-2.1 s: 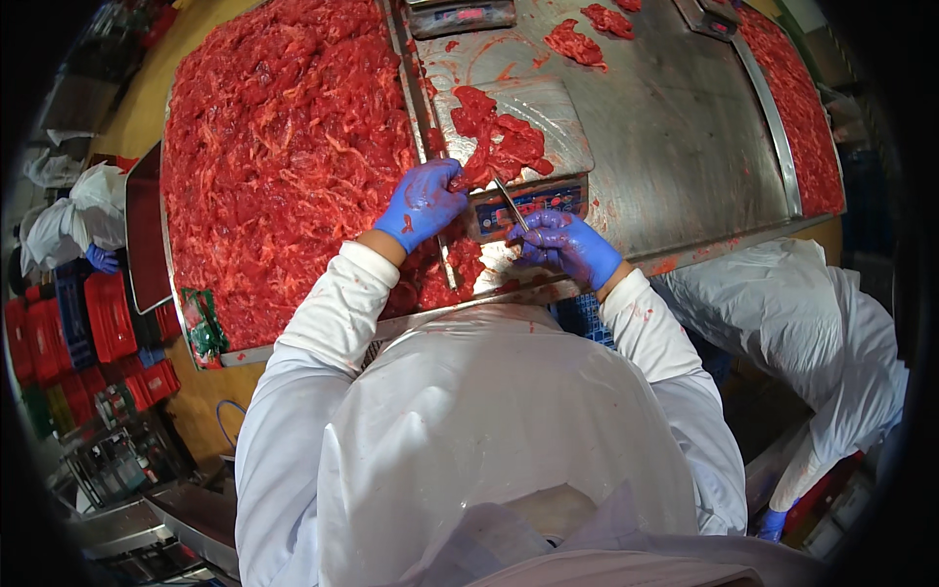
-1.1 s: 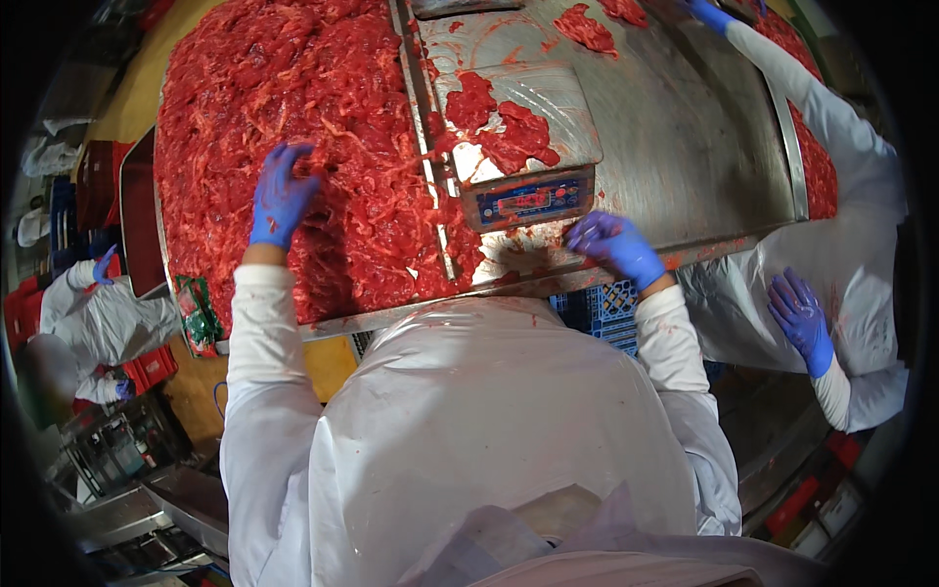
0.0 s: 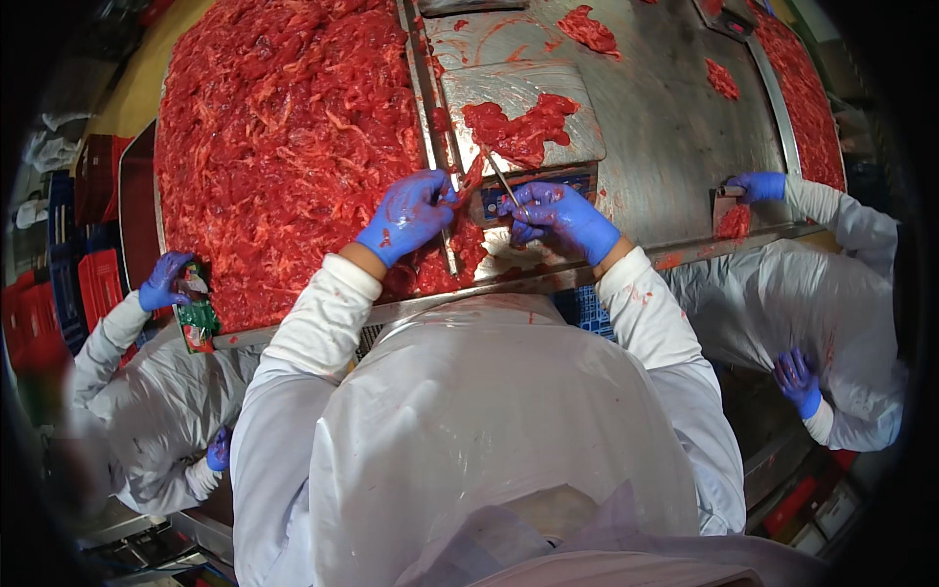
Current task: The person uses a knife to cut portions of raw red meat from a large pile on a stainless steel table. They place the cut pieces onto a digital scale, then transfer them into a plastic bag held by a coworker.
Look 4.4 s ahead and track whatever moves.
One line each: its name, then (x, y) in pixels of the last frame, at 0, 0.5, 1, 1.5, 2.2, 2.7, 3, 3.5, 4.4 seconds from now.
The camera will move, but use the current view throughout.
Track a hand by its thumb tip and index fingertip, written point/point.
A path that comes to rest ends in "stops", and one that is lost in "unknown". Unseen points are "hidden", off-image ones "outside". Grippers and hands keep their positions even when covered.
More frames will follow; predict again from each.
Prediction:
metal scissors: (506, 188) (637, 180) (587, 90) (597, 144) (603, 202) (559, 225) (564, 162) (605, 98) (638, 135)
portion of raw red meat: (515, 132) (521, 129) (530, 130) (630, 196) (642, 118) (642, 118) (642, 118) (642, 118) hidden
left hand: (447, 216)/(446, 208) (369, 144)/(347, 107) (506, 166)/(479, 84) (534, 207)/(542, 144) (532, 137)/(533, 102) (401, 201)/(397, 198) (478, 153)/(482, 123) (377, 197)/(375, 197) (514, 135)/(516, 117)
right hand: (513, 218)/(504, 217) (601, 212)/(602, 200) (554, 108)/(575, 82) (671, 195)/(646, 184) (581, 230)/(585, 216) (574, 246)/(573, 228) (583, 208)/(584, 195) (588, 115)/(599, 103) (604, 154)/(610, 134)

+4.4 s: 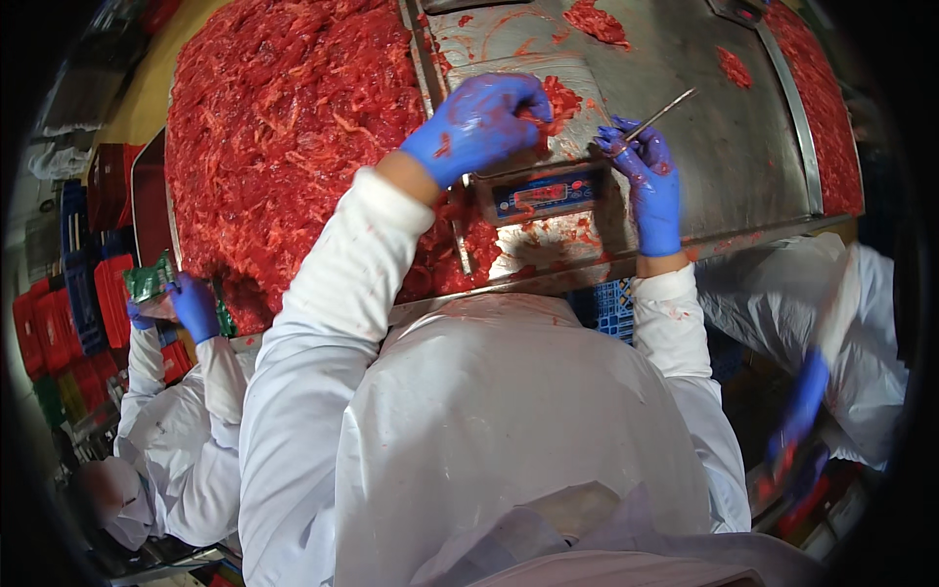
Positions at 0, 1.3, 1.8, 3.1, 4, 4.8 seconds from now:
metal scissors: (646, 125) (572, 174) (546, 252) (616, 227) (560, 147) (617, 178)
portion of raw red meat: (550, 107) (546, 117) (546, 117) (546, 117) (553, 116) (646, 96)
left hand: (521, 128)/(522, 110) (381, 213)/(376, 213) (420, 282)/(422, 278) (419, 253)/(422, 245) (477, 139)/(485, 85) (421, 229)/(427, 211)
right hand: (612, 145)/(617, 125) (573, 217)/(560, 204) (559, 277)/(559, 265) (622, 241)/(619, 229) (534, 184)/(535, 155) (509, 222)/(531, 177)

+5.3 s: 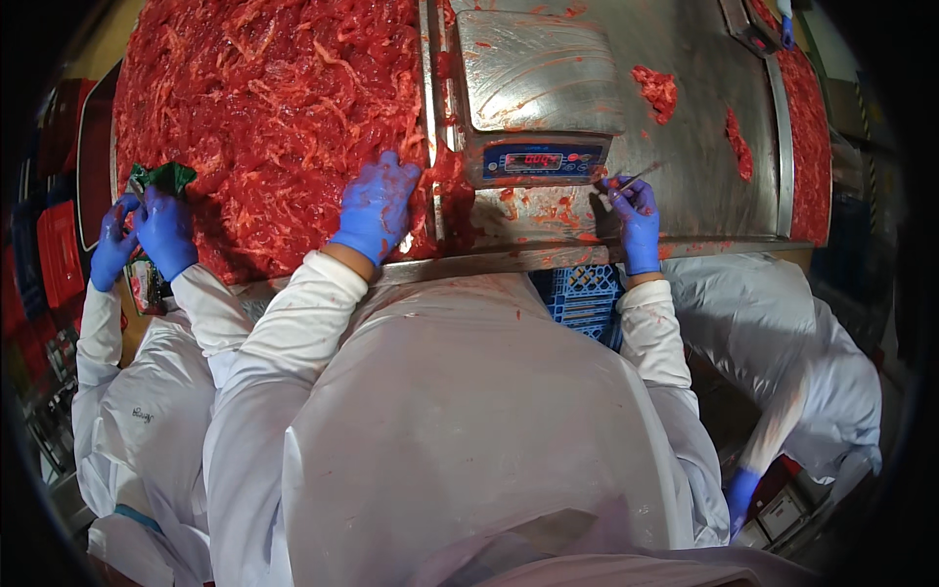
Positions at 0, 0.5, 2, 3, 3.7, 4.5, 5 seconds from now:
metal scissors: (628, 182) (564, 208) (587, 196) (530, 130) (505, 113) (603, 201) (557, 119)
portion of raw red meat: hidden (411, 173) (545, 66) (543, 80) (557, 80) stops
left hand: (404, 192)/(411, 171) (391, 179)/(400, 155) (460, 78)/(465, 42) (503, 98)/(506, 51) (417, 168)/(418, 167) (317, 102)/(316, 64) (444, 88)/(453, 50)
right hand: (603, 192)/(614, 178) (548, 221)/(565, 201) (563, 209)/(575, 200) (529, 164)/(524, 144) (514, 140)/(498, 139) (595, 232)/(585, 216) (541, 155)/(538, 140)

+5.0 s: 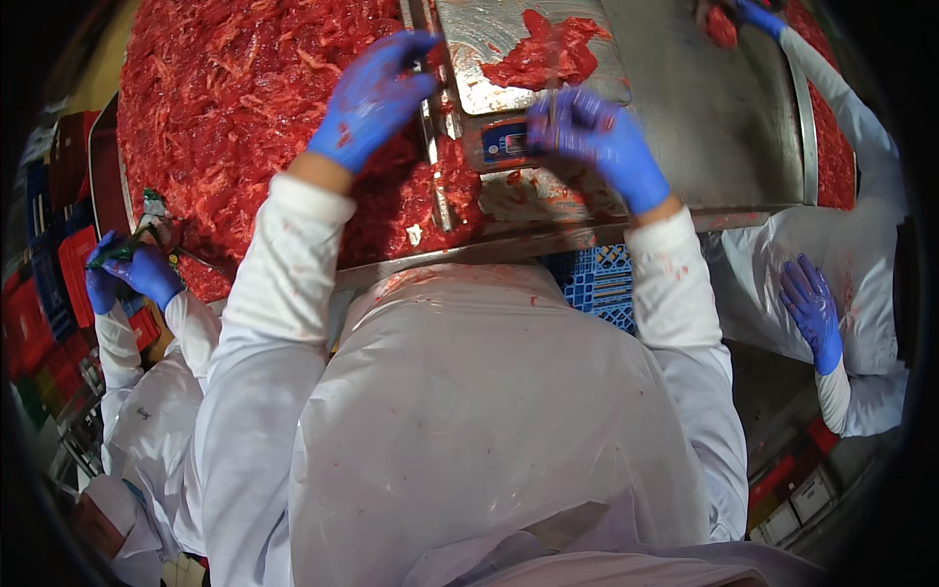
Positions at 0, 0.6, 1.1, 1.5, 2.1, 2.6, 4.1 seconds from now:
metal scissors: (552, 91) (526, 119) (521, 107) (501, 92) (581, 98) hidden (558, 152)
portion of raw red meat: (544, 54) (525, 52) (541, 53) stops
left hand: (428, 77)/(433, 38) (442, 111)/(432, 111) (467, 88)/(460, 77) (434, 150)/(424, 142) (464, 53)/(468, 24) (400, 111)/(396, 88) (468, 102)/(466, 85)
right hand: (539, 131)/(536, 117) (530, 165)/(521, 155) (533, 143)/(519, 146) (504, 119)/(500, 123) (564, 127)/(563, 111) (464, 109)/(466, 69) (572, 154)/(541, 160)

